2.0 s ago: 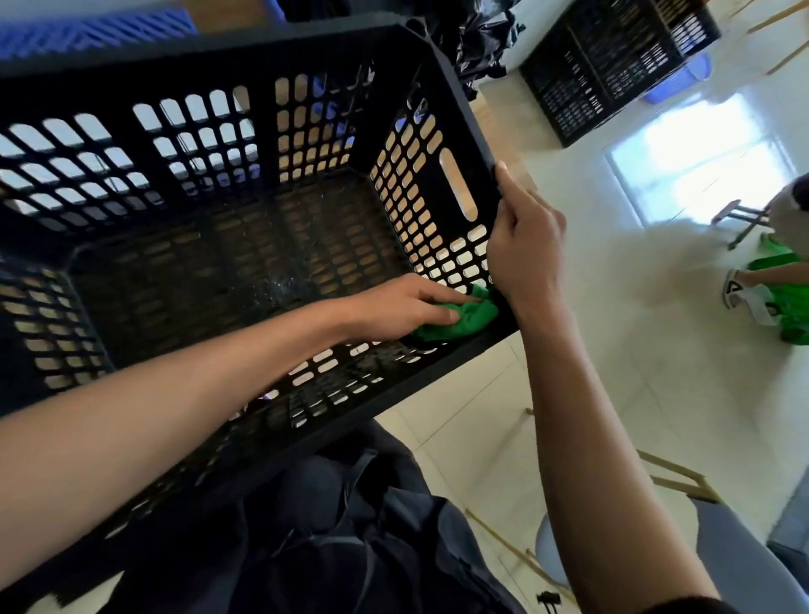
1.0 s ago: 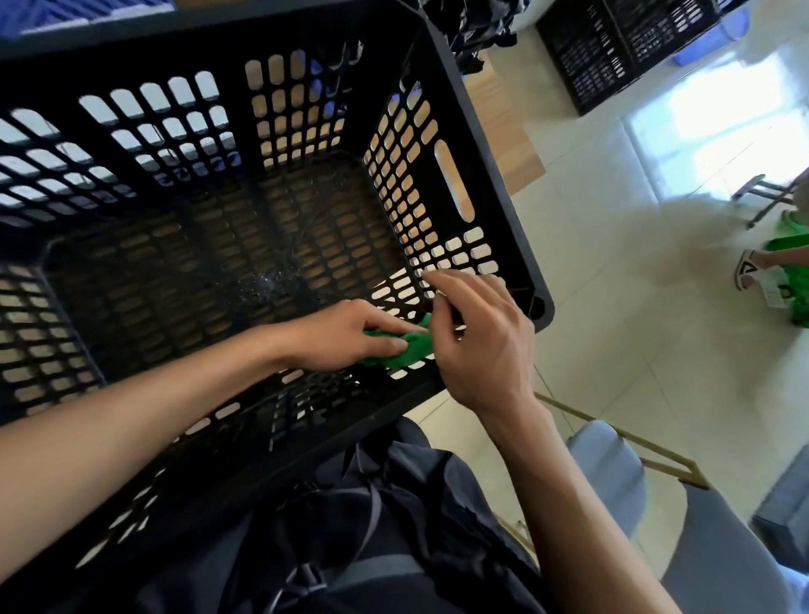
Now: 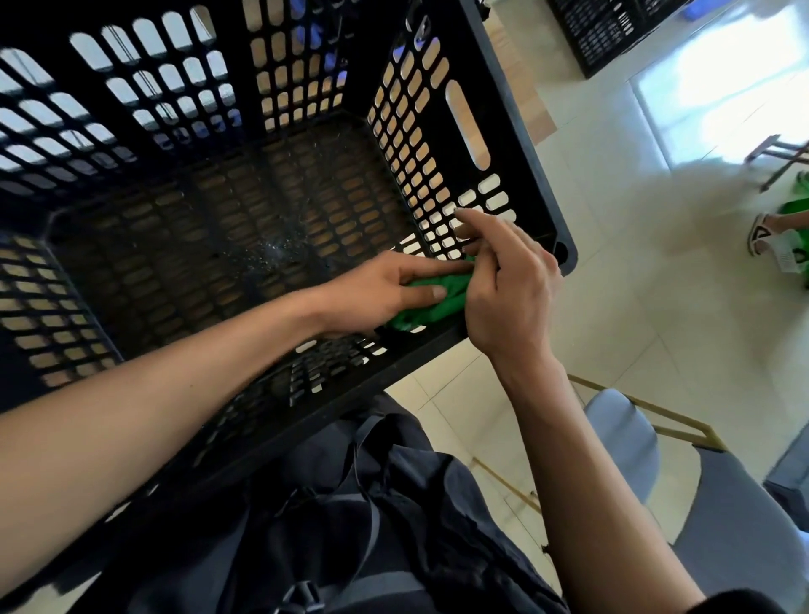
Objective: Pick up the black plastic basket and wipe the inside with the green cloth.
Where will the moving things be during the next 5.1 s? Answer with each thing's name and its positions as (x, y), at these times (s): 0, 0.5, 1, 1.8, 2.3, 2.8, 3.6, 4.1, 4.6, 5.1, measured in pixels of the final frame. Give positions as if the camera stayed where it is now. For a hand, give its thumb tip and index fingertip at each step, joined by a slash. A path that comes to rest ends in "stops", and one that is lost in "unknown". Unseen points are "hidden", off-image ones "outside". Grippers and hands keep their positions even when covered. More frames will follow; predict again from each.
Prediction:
black plastic basket: (240, 241) (241, 236) (243, 237) (243, 233) (250, 236) (247, 239) (252, 243) (245, 251) (247, 254) (240, 257)
green cloth: (432, 301) (422, 296) (421, 292) (421, 296) (417, 283) (412, 296) (414, 306) (362, 316) (384, 337) (363, 324)
left hand: (436, 296)/(463, 269) (403, 292)/(433, 294) (429, 271)/(446, 269) (415, 292)/(431, 295) (435, 249)/(453, 254) (414, 304)/(428, 290) (409, 318)/(430, 295) (352, 323)/(368, 311) (370, 344)/(408, 318) (356, 329)/(375, 310)
right hand: (496, 247)/(464, 210) (497, 242)/(469, 205) (499, 243)/(468, 210) (501, 243)/(469, 221) (497, 245)/(465, 223) (499, 246)/(465, 224) (497, 244)/(464, 221) (498, 241)/(465, 220) (497, 240)/(462, 220) (468, 232)/(442, 218)

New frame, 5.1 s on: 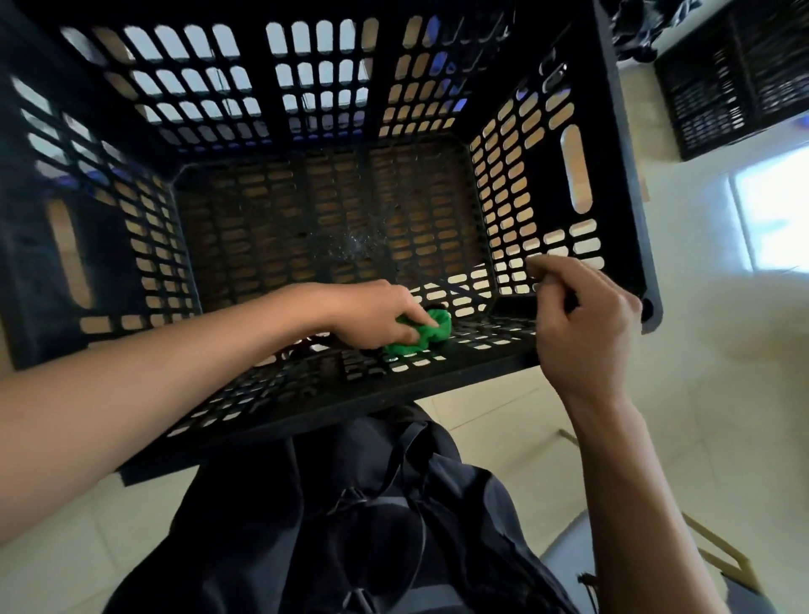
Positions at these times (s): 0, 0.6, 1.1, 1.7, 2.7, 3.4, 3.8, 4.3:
black plastic basket: (335, 241) (330, 218) (330, 218) (354, 232) (347, 238) (347, 246) (345, 242) (340, 236)
green cloth: (423, 333) (403, 330) (400, 337) (393, 334) (372, 330) (347, 355) (316, 349) (239, 378)
left hand: (418, 335)/(438, 324) (405, 327)/(402, 241) (391, 321)/(395, 249) (306, 372)/(300, 397) (288, 356)/(285, 404) (245, 390)/(258, 405) (253, 386)/(262, 405) (182, 415)/(214, 429)
right hand: (560, 271)/(535, 252) (417, 324)/(390, 292) (408, 344)/(376, 311) (395, 333)/(346, 313) (363, 326)/(336, 343) (348, 360)/(309, 374) (322, 351)/(303, 363) (239, 387)/(199, 387)

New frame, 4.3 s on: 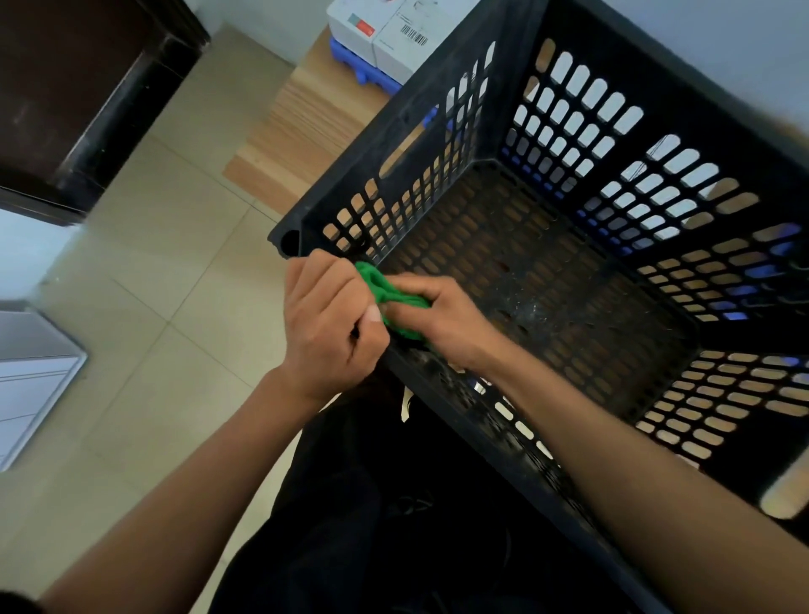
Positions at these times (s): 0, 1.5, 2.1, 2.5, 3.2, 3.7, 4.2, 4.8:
black plastic basket: (550, 297) (544, 293) (590, 302) (560, 282) (558, 266) (561, 279) (562, 279) (572, 294)
green cloth: (389, 300) (437, 315) (527, 273) (501, 220) (465, 193) (424, 247) (475, 191) (537, 232)
left hand: (364, 281)/(358, 308) (384, 285)/(379, 308) (493, 203)/(503, 183) (465, 129)/(498, 116) (427, 94)/(481, 44) (426, 100)/(478, 50) (431, 95)/(485, 61) (470, 128)/(505, 94)
right hand: (383, 305)/(367, 278) (439, 313)/(423, 306) (534, 267)/(548, 242) (504, 223)/(523, 199) (478, 203)/(472, 190) (447, 253)/(425, 239) (489, 215)/(481, 189) (561, 251)/(563, 218)

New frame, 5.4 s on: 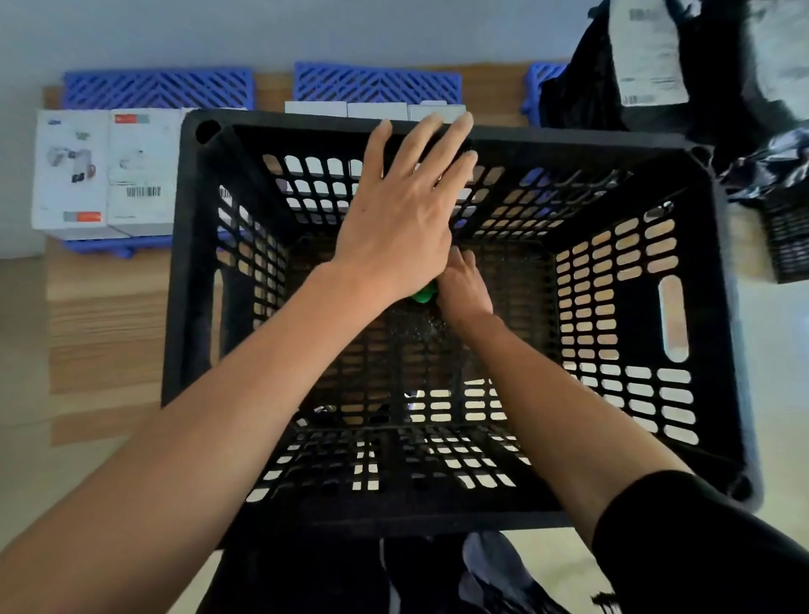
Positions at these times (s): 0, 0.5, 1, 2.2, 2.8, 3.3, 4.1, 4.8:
green cloth: (425, 291) (455, 274) (515, 271) (436, 329) (362, 342) (367, 349) (328, 325) (434, 309)
left hand: (440, 215)/(464, 148) (432, 214)/(442, 202) (418, 213)/(438, 213) (297, 339)/(279, 302) (290, 324)/(273, 300) (278, 338)/(251, 265) (269, 347)/(236, 258) (274, 347)/(253, 272)
right hand: (447, 288)/(433, 264) (483, 286)/(466, 255) (532, 295)/(529, 264) (454, 345)/(434, 329) (388, 356)/(368, 338) (390, 364)/(363, 348) (350, 334)/(323, 316) (465, 322)/(444, 292)

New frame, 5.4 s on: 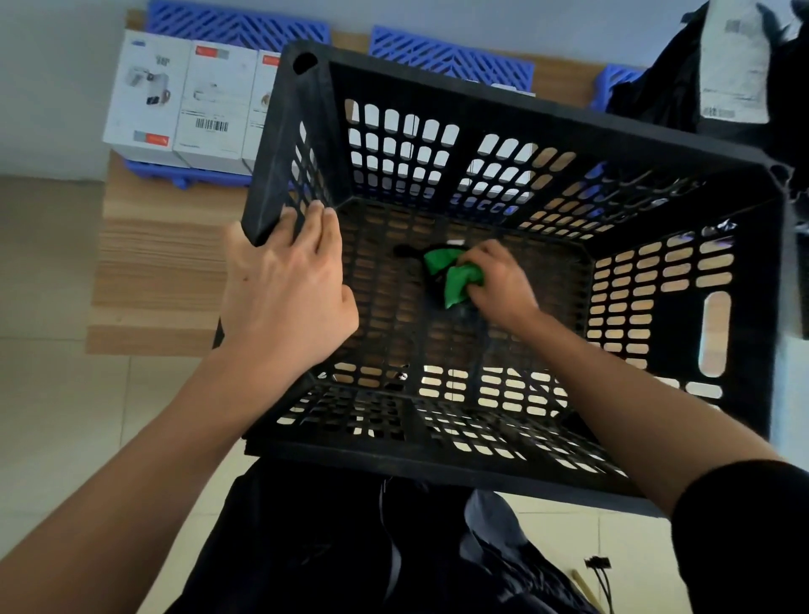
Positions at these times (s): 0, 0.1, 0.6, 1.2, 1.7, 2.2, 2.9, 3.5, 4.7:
green cloth: (451, 275) (485, 269) (417, 346) (382, 262) (347, 304) (359, 382) (449, 256) (411, 317) (518, 263)
left hand: (326, 285)/(312, 218) (326, 285)/(312, 221) (324, 284)/(310, 214) (321, 281)/(316, 283) (319, 289)/(317, 289) (319, 278)/(309, 303) (325, 269)/(313, 294) (325, 269)/(316, 286) (446, 259)/(449, 227)
right hand: (477, 290)/(463, 266) (509, 285)/(499, 259) (437, 352)/(419, 339) (393, 277)/(383, 251) (350, 324)/(332, 295) (383, 379)/(364, 376) (477, 265)/(467, 239) (439, 325)/(417, 303) (541, 281)/(540, 256)

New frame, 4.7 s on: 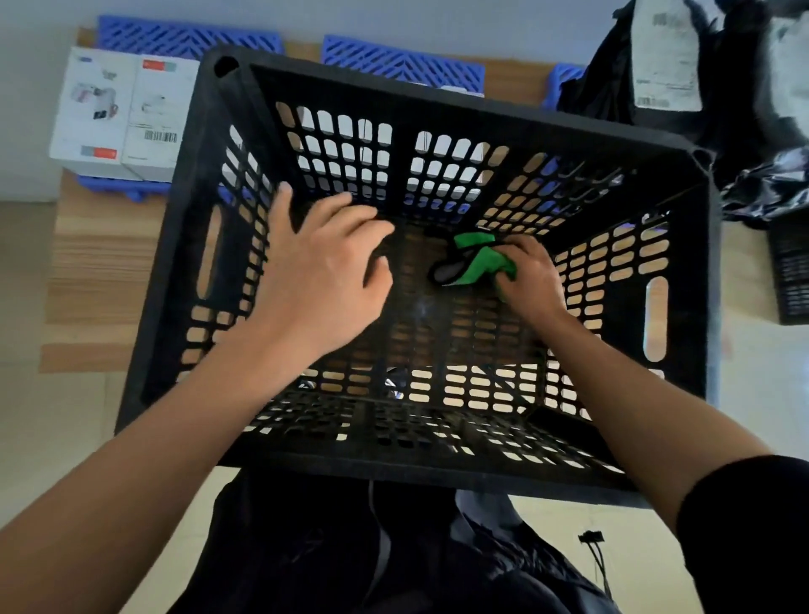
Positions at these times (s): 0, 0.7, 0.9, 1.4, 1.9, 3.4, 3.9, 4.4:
green cloth: (477, 260) (510, 297) (469, 302) (436, 353) (520, 290) (484, 302) (523, 400) (513, 410)
left hand: (380, 255)/(384, 223) (511, 200)/(555, 112) (504, 196)/(553, 114) (495, 203)/(551, 114) stops
right hand: (499, 277)/(497, 252) (473, 294)/(471, 261) (474, 315)/(460, 286) (464, 354)/(448, 356) (509, 270)/(500, 244) (513, 314)/(505, 299) (515, 398)/(495, 378) (497, 399)/(489, 394)

